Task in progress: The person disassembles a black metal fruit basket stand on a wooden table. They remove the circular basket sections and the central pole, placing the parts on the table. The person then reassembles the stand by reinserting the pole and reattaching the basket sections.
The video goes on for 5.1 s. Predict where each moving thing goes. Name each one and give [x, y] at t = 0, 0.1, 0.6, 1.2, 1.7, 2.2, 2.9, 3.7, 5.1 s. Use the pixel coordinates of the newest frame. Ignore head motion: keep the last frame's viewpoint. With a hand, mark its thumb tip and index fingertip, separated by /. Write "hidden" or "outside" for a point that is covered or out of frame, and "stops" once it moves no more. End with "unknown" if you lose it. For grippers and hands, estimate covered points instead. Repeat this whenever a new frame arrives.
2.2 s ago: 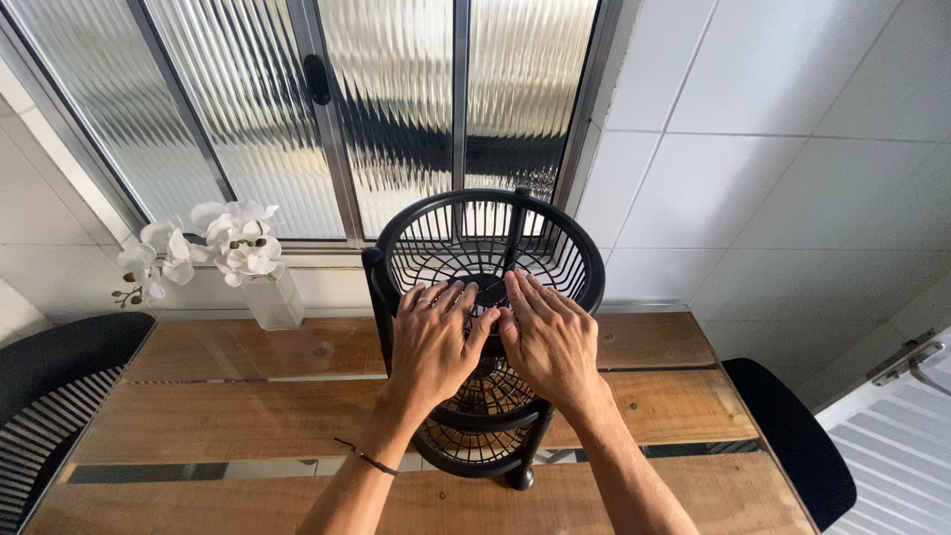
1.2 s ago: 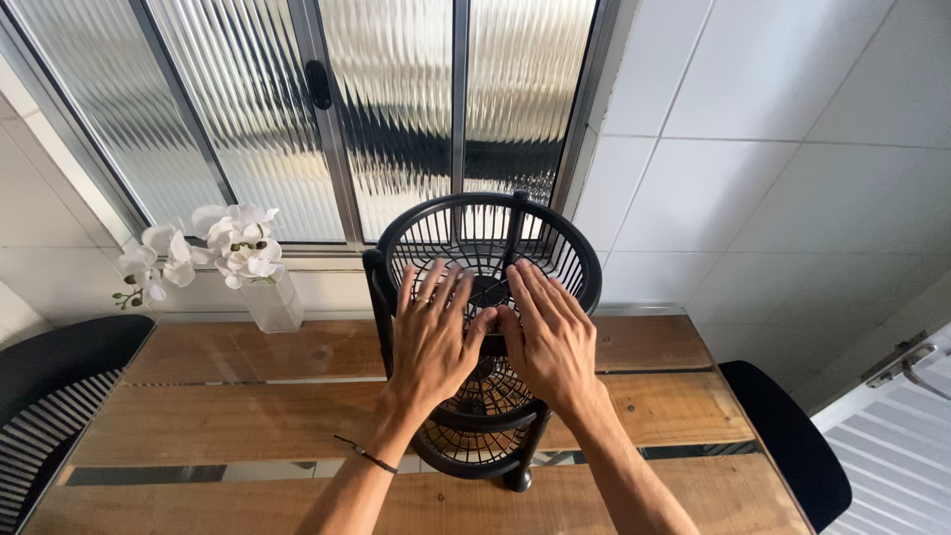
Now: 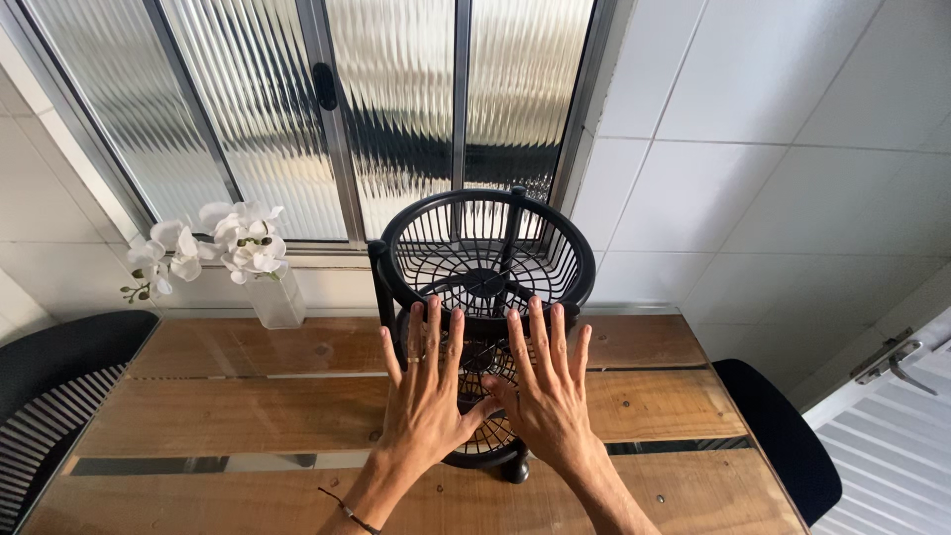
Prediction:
black tiered basket stand: [475, 369] [475, 369] [475, 369] [476, 362] [459, 358] [433, 361] [430, 387] [390, 436] [402, 429]
round black basket section: [483, 267] [483, 267] [483, 267] [486, 268] [470, 255] [510, 251] [549, 330] [513, 382] [525, 345]
left hand: [510, 404]/[451, 312] [510, 404]/[452, 313] [497, 447]/[471, 374] [471, 429]/[458, 408] [470, 442]/[466, 422] [435, 413]/[428, 385] [397, 365]/[392, 341] [489, 363]/[483, 340] [442, 381]/[431, 382]
right hand: [490, 376]/[516, 316] [487, 377]/[516, 317] [538, 408]/[578, 367] [530, 403]/[534, 381] [474, 404]/[485, 379] [467, 400]/[466, 359] [591, 391]/[580, 377] [545, 494]/[534, 453] [585, 452]/[576, 424]

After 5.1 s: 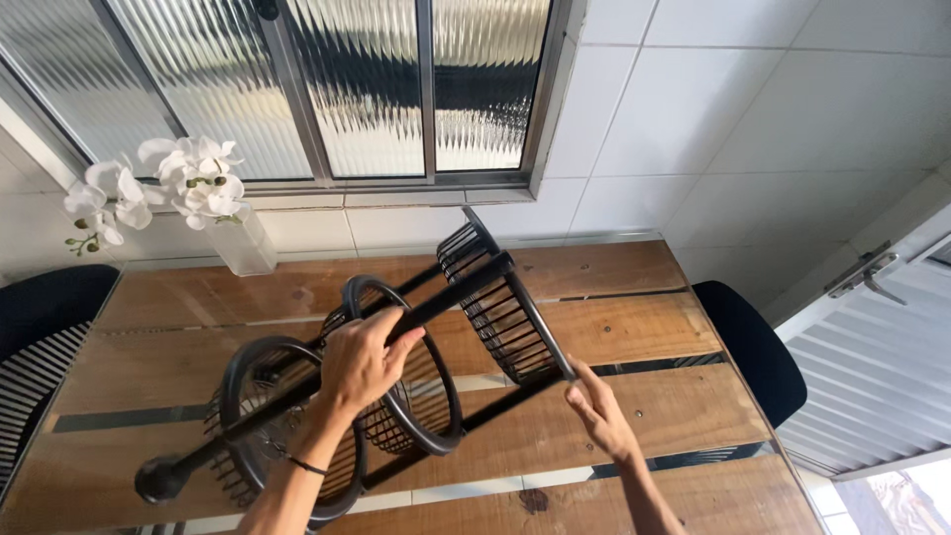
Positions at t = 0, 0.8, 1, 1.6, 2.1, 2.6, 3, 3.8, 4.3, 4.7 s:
black tiered basket stand: [379, 379] [376, 365] [365, 363] [356, 396] [351, 401] [350, 400] [345, 398] [339, 397] [333, 404] [330, 389]
round black basket section: [502, 302] [509, 312] [501, 322] [490, 353] [482, 360] [484, 371] [476, 371] [471, 386] [465, 408] [457, 418]
left hand: [418, 328]/[407, 328] [541, 444]/[514, 391] [529, 413]/[508, 382] [507, 381]/[497, 354] [501, 386]/[491, 368] [497, 391]/[487, 372] [501, 393]/[486, 364] [487, 374]/[468, 351] [465, 377]/[466, 357] [476, 416]/[443, 392]
right hand: [567, 385]/[558, 355] [549, 320]/[535, 323] [526, 317]/[511, 317] [522, 423]/[540, 376] [515, 438]/[524, 376] [558, 441]/[573, 386] [499, 401]/[503, 385] [482, 405]/[490, 370] [478, 405]/[491, 372] [487, 435]/[474, 391]

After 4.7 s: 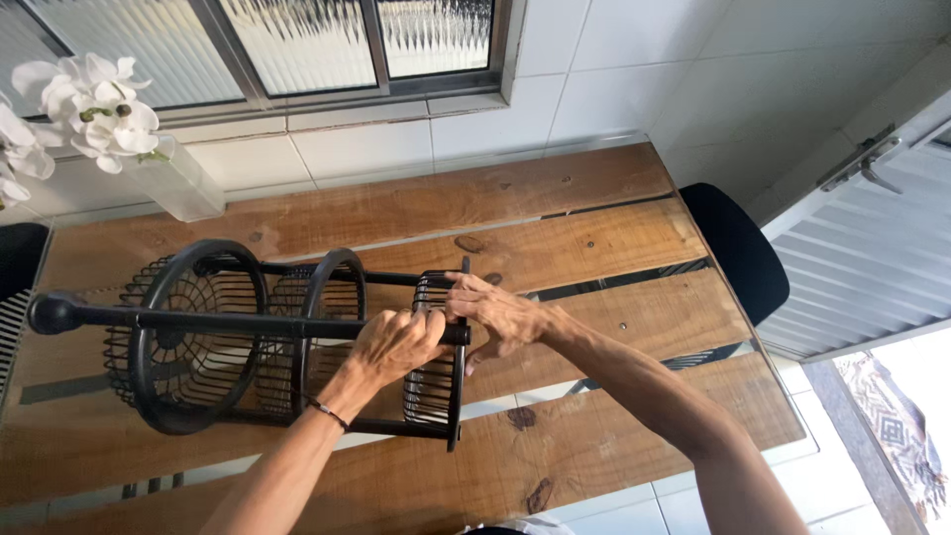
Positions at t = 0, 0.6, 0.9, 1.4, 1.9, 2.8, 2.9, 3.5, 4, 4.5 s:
black tiered basket stand: [297, 342] [293, 358] [292, 359] [295, 356] [304, 342] [305, 338] [301, 342] [272, 368] stops
round black basket section: [437, 357] [444, 364] [447, 361] [449, 358] [455, 338] [455, 325] [452, 323] [423, 332] [422, 338] [418, 347]
left hand: [457, 352]/[420, 332] [467, 349]/[425, 336] [470, 350]/[428, 334] [469, 350]/[438, 312] [447, 315]/[437, 287] [473, 427]/[460, 402] [471, 421]/[462, 401] [448, 372]/[435, 345] [441, 361]/[428, 339] [440, 378]/[419, 346]
right hand: [469, 370]/[451, 328] [459, 356]/[469, 329] [460, 358]/[466, 328] [483, 328]/[496, 301] [474, 393]/[470, 366] [478, 278]/[462, 301] [474, 269]/[456, 295] [484, 352]/[471, 337] [542, 330]/[526, 320] [460, 366]/[429, 336]

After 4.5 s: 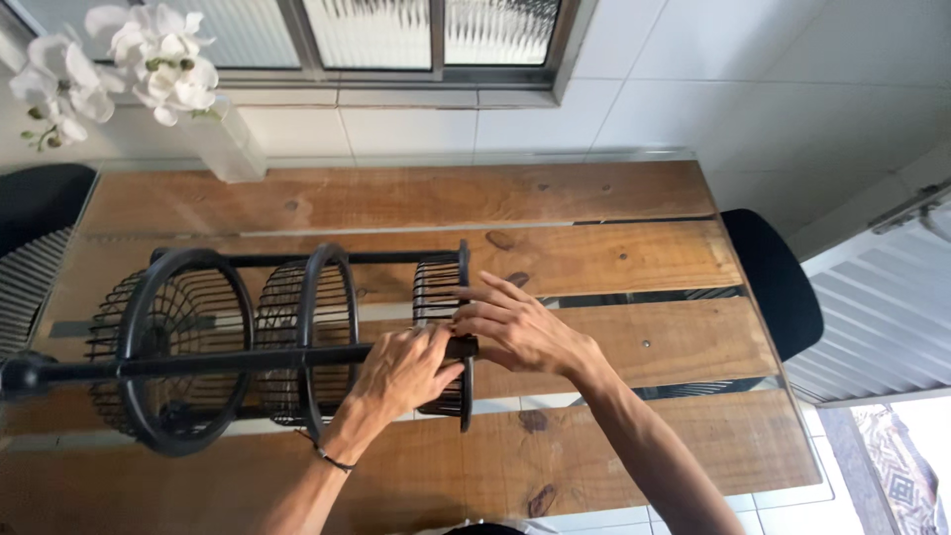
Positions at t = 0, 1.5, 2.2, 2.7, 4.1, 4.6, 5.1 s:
black tiered basket stand: [297, 342] [301, 334] [304, 330] [296, 322] [325, 303] [316, 308] [302, 328]
round black basket section: [443, 336] [447, 322] [449, 325] [446, 330] [463, 323] [463, 313] [449, 317]
left hand: [460, 370]/[443, 335] [461, 345]/[435, 330] [466, 342]/[439, 329] [465, 346]/[426, 319] [469, 429]/[446, 396] [472, 407]/[471, 389] [474, 368]/[465, 338]
right hand: [482, 361]/[455, 327] [456, 330]/[456, 314] [460, 321]/[464, 313] [463, 311]/[475, 306] [478, 306]/[467, 310] [482, 254]/[469, 277] [480, 351]/[458, 328]

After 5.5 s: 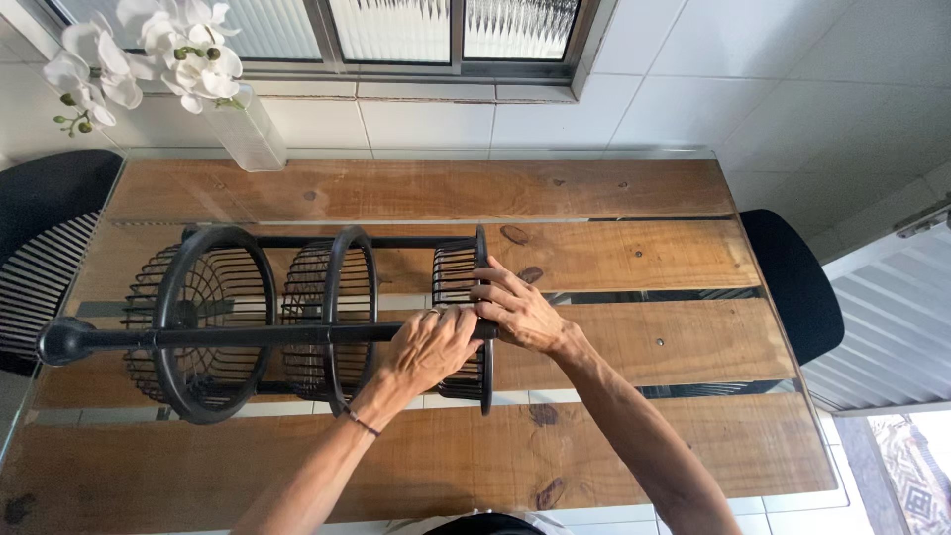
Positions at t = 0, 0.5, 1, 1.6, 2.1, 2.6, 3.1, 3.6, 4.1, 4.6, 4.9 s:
black tiered basket stand: [318, 320] [317, 320] [317, 315] [316, 317] [315, 315] [320, 313] [320, 304] [321, 307] [319, 304] [321, 304] [326, 300]
left hand: [478, 341]/[460, 319] [479, 331]/[463, 303] [479, 324]/[458, 289] [478, 317]/[460, 287] [477, 311]/[458, 290] [478, 308]/[459, 288] [474, 304]/[457, 285] [476, 303]/[460, 289] [477, 309]/[458, 290] [482, 314]/[458, 289] [482, 319]/[468, 286]
right hand: [477, 330]/[469, 307] [468, 318]/[472, 297] [468, 307]/[473, 291] [469, 295]/[478, 286] [468, 288]/[474, 281] [481, 284]/[476, 278] [475, 279]/[476, 275] [473, 283]/[478, 274] [474, 293]/[477, 277] [472, 295]/[479, 276] [522, 262]/[495, 258]

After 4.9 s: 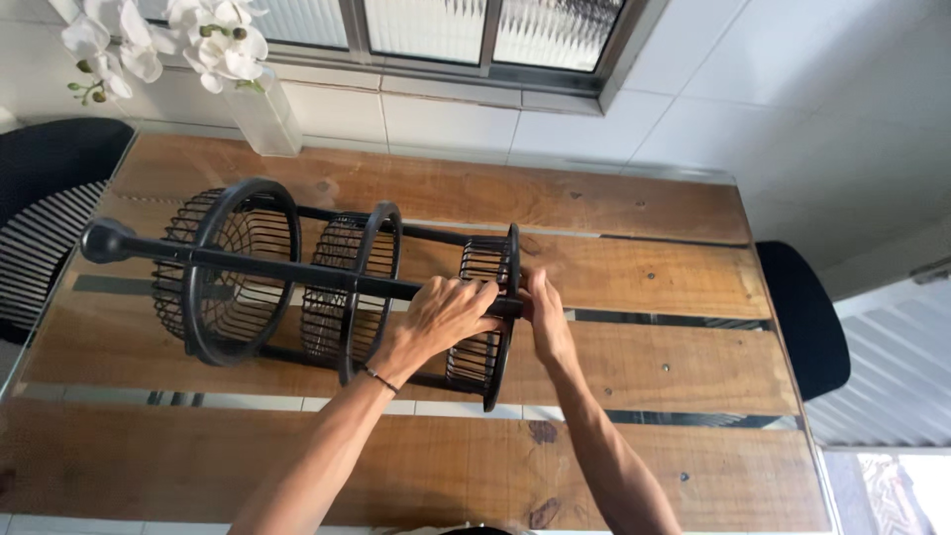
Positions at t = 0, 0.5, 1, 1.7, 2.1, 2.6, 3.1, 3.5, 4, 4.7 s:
black tiered basket stand: [342, 294] [341, 295] [340, 291] [341, 296] [338, 301] [333, 302] [328, 300] [330, 300] [317, 291] [317, 291]
round black basket section: [484, 315] [485, 314] [485, 318] [486, 314] [485, 314] [495, 318] [525, 325] [545, 307] [559, 319] [543, 328]
left hand: [495, 328]/[485, 294] [496, 331]/[488, 288] [498, 331]/[484, 294] [480, 312]/[488, 292] [484, 319]/[487, 293] [479, 302]/[472, 293] [496, 327]/[469, 297] [505, 339]/[492, 300] [551, 366]/[542, 328] [544, 357]/[532, 342]
right hand: [542, 275]/[514, 269] [508, 293]/[499, 272] [495, 289]/[491, 264] [498, 286]/[497, 259] [496, 289]/[493, 259] [511, 282]/[510, 264] [548, 303]/[543, 280] [546, 347]/[545, 301] [565, 359]/[558, 304] [576, 358]/[588, 332]

